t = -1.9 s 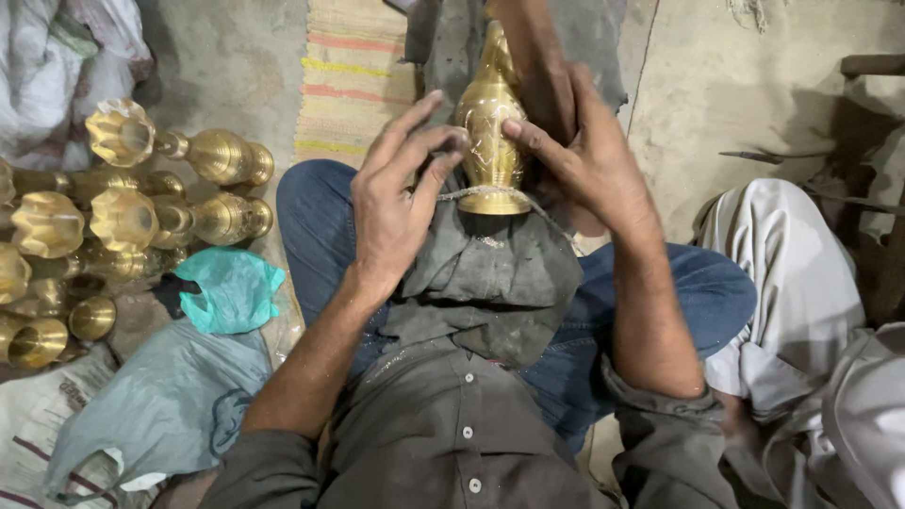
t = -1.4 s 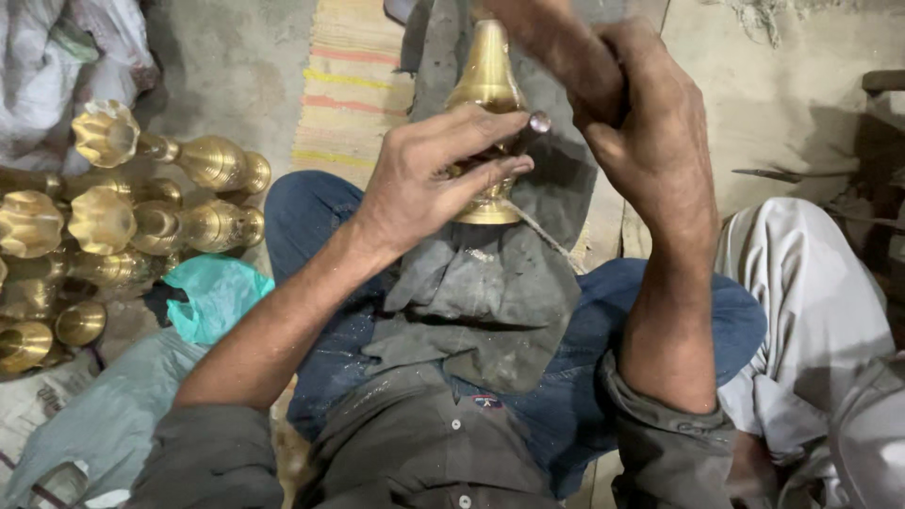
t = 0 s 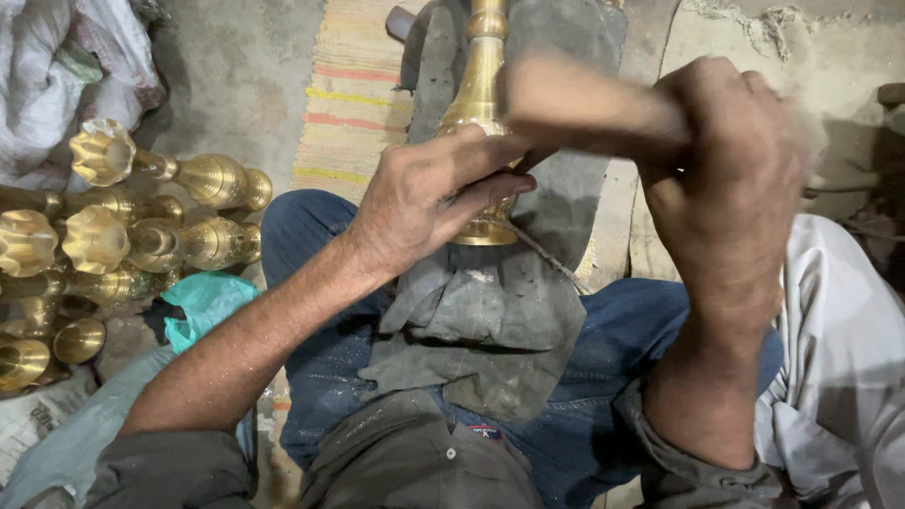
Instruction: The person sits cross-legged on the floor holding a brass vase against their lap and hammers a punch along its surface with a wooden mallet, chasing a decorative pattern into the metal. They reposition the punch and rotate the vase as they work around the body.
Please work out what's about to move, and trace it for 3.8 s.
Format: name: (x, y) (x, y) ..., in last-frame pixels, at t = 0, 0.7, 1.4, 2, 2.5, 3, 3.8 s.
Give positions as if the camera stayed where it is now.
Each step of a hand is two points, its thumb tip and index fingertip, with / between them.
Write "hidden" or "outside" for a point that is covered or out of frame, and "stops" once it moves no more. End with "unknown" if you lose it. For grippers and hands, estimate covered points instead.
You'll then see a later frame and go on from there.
wooden mallet: (615, 116) (678, 116) (688, 169) (738, 164) (755, 169) (724, 181) (785, 168)
metal punch: (526, 160) (584, 175) (623, 202) (645, 200) (658, 200) (669, 211) (707, 206)
left hand: (520, 199)/(527, 150) (570, 207)/(578, 169) (612, 223)/(623, 189) (630, 225)/(642, 192) (640, 227)/(650, 199) (664, 230)/(678, 198) (688, 230)/(703, 198)
right hand: (649, 134)/(673, 109) (659, 153)/(691, 135) (702, 174)/(731, 154) (717, 179)/(733, 152) (717, 175)/(736, 172) (740, 180)/(766, 177) (786, 183)/(811, 181)

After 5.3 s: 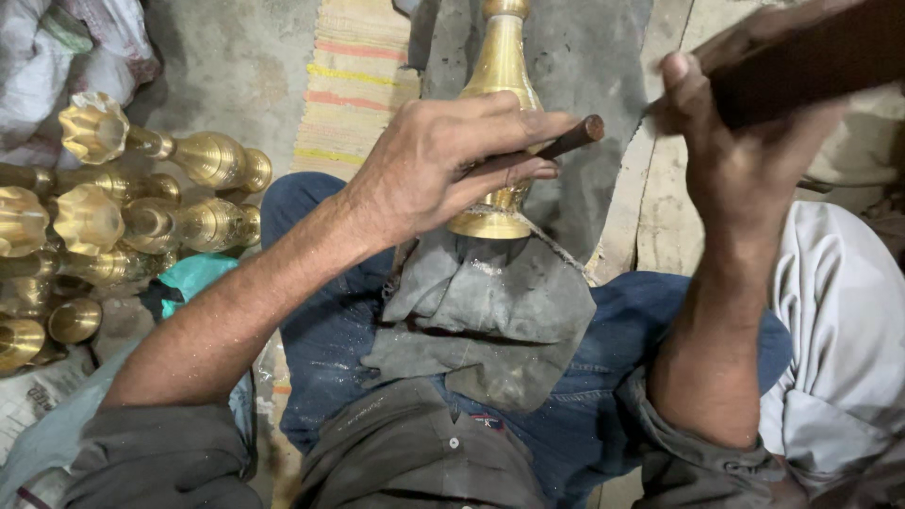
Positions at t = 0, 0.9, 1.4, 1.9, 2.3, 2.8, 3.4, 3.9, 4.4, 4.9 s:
engraved brass vase: (499, 88) (499, 88) (499, 88) (499, 88) (499, 88) (499, 88) (499, 88) (499, 88) (533, 110) (542, 127)
wooden mallet: (806, 64) (802, 62) (799, 64) (800, 71) (746, 78) (698, 112) (769, 84) (677, 128) (588, 51) (594, 80)
metal punch: (564, 143) (575, 136) (579, 134) (585, 134) (596, 132) (605, 135) (599, 138) (574, 141) (484, 2) (512, 22)
left hand: (539, 177)/(565, 120) (552, 171)/(588, 106) (557, 170)/(590, 111) (563, 167)/(593, 117) (571, 163)/(606, 112) (581, 163)/(615, 116) (573, 166)/(611, 116) (568, 159)/(604, 118) outside (510, 6)/outside
right hand: (673, 72)/(716, 33) (694, 52)/(719, 44) (681, 68)/(700, 70) (693, 41)/(747, 30) (686, 65)/(723, 48) (692, 67)/(769, 18) (680, 60)/(716, 44) (670, 73)/(699, 69) (545, 152)/(598, 53) (564, 157)/(583, 79)

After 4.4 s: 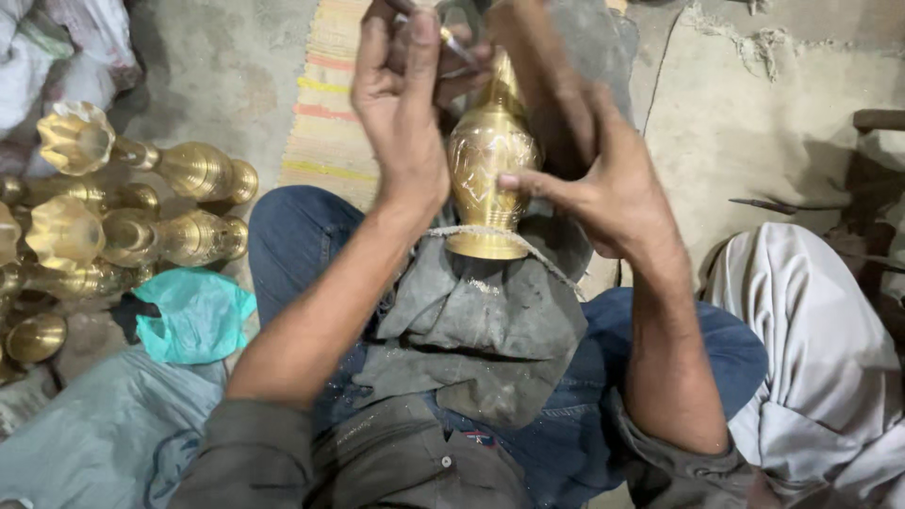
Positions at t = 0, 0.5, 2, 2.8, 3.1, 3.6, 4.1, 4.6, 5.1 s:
engraved brass vase: (492, 153) (505, 168) (626, 163) stops
wooden mallet: (552, 88) (558, 116) (653, 126) (669, 116) (680, 112) (721, 90) (676, 123) (681, 126) (732, 91)
metal punch: (441, 34) (471, 57) (564, 162) (592, 156) (601, 157) (608, 153) (616, 164) (601, 166) (602, 156)
left hand: (430, 16)/outside (468, 40)/(464, 1) (569, 181)/(565, 159) (590, 182)/(590, 141) (595, 184)/(598, 144) (599, 187)/(601, 147) (612, 190)/(620, 148) (598, 190)/(599, 156) (591, 188)/(598, 146)
right hand: (507, 189)/(562, 89) (527, 194)/(547, 113) (720, 145)/(736, 128) (725, 131)/(753, 105) (742, 126)/(765, 114) (730, 125)/(760, 105) (737, 139)/(758, 121) (734, 133)/(759, 117) (731, 122)/(754, 114)

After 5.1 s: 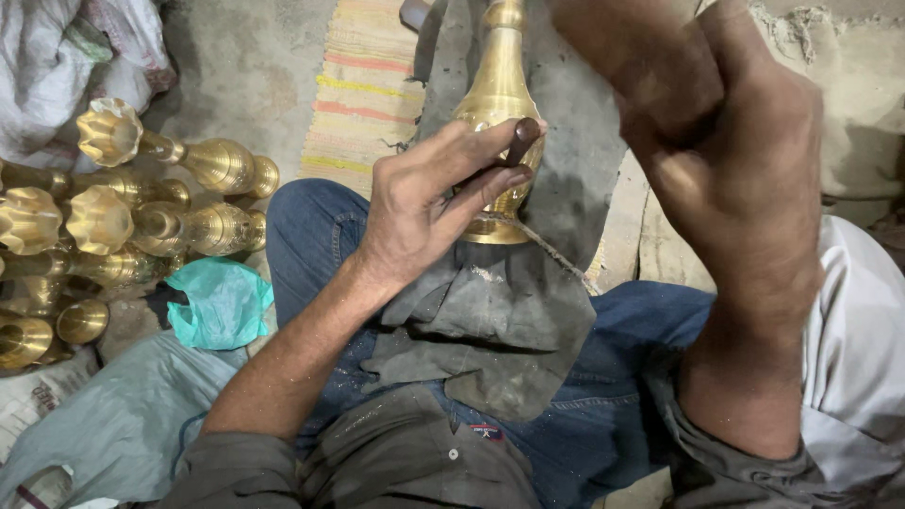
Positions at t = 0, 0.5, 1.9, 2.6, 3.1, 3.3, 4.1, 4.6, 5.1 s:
engraved brass vase: (499, 109) (499, 109) (497, 117) (500, 137) (501, 181) stops
wooden mallet: (643, 59) (623, 69) (549, 43) (566, 62) (541, 94) (566, 101) (574, 117) (565, 123) (558, 128)
metal punch: (518, 146) (520, 146) (412, 109) (450, 151) (490, 146) (501, 157) (488, 160) stops
left hand: (510, 182)/(510, 134) (513, 186)/(511, 133) (423, 129)/(419, 101) (480, 172)/(467, 131) (505, 170)/(486, 146) (513, 180)/(496, 160) (503, 177)/(481, 148) (503, 181)/(485, 159) (499, 179)/(483, 162)
right hand: (653, 99)/(667, 87) (638, 122)/(675, 102) (511, 146)/(587, 23) (547, 144)/(574, 82) (608, 98)/(616, 51) (627, 93)/(630, 63) (640, 117)/(666, 73) (646, 121)/(654, 98) (632, 127)/(641, 108)

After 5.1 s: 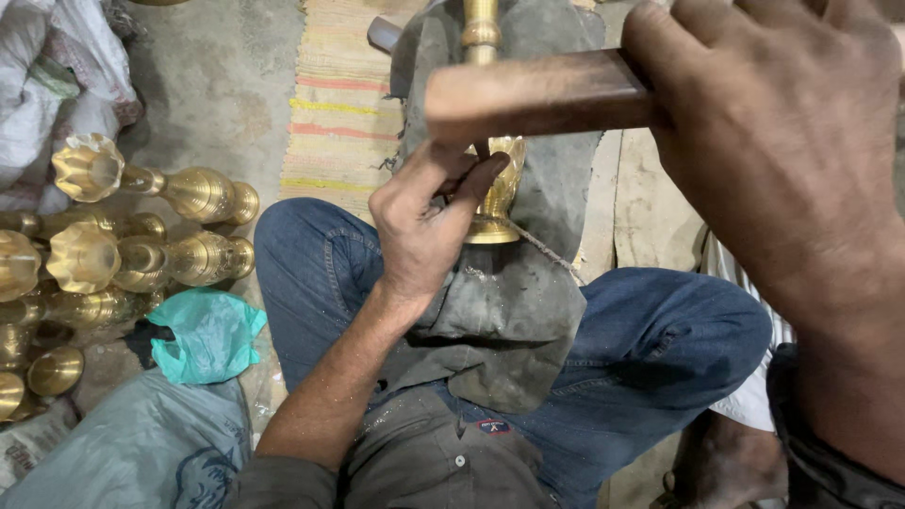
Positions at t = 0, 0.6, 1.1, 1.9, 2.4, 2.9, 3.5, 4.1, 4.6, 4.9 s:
wooden mallet: (566, 95) (564, 79) (556, 114) (567, 103) (557, 135) (556, 112) (553, 124) (551, 129) (547, 157) (550, 156)
metal punch: (481, 148) (475, 143) (480, 157) (485, 158) (486, 171) (485, 168) (484, 168) (490, 175) (493, 187) (495, 187)
left hand: (497, 163)/(478, 145) (491, 168)/(477, 139) (494, 172)/(478, 145) (498, 183)/(490, 154) (496, 185)/(487, 171) (497, 191)/(485, 174) (494, 193)/(484, 177) (499, 197)/(488, 177) (501, 200)/(493, 176) (503, 200)/(496, 171)
right hand: (651, 84)/(665, 59) (624, 116)/(643, 62) (641, 124)/(642, 104) (607, 133)/(625, 110) (625, 139)/(631, 125) (616, 140)/(622, 129) (606, 148)/(615, 127) (595, 155)/(615, 137) (595, 157)/(617, 138) (596, 156)/(610, 143)

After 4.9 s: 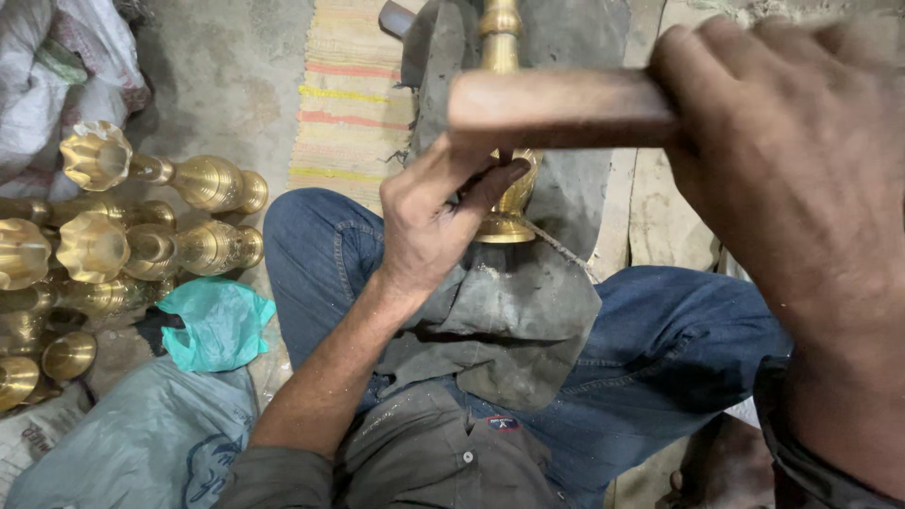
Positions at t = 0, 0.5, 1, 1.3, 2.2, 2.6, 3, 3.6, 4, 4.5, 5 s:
wooden mallet: (587, 109) (607, 112) (658, 76) (634, 63) (704, 63) (710, 61) (715, 61) (640, 106) (655, 118) (680, 140) (708, 146)
metal punch: (505, 157) (517, 159) (533, 144) (537, 142) (540, 146) (539, 142) (544, 148) (566, 154) (598, 169) (609, 180) (607, 186)
left hand: (515, 175)/(507, 133) (527, 177)/(521, 140) (538, 177)/(534, 133) (541, 179)/(539, 133) (539, 174)/(543, 132) (539, 176)/(544, 129) (536, 183)/(541, 135) (563, 181)/(559, 144) (590, 198)/(595, 163) (598, 206)/(606, 171) (595, 210)/(602, 179)
right hand: (657, 107)/(684, 85) (684, 116)/(706, 91) (678, 119)/(697, 95) (701, 115)/(715, 91) (674, 112)/(706, 89) (670, 114)/(716, 74) (653, 116)/(690, 82) (673, 113)/(689, 91) (697, 127)/(708, 114) (688, 157)/(713, 138) (683, 166)/(709, 135)

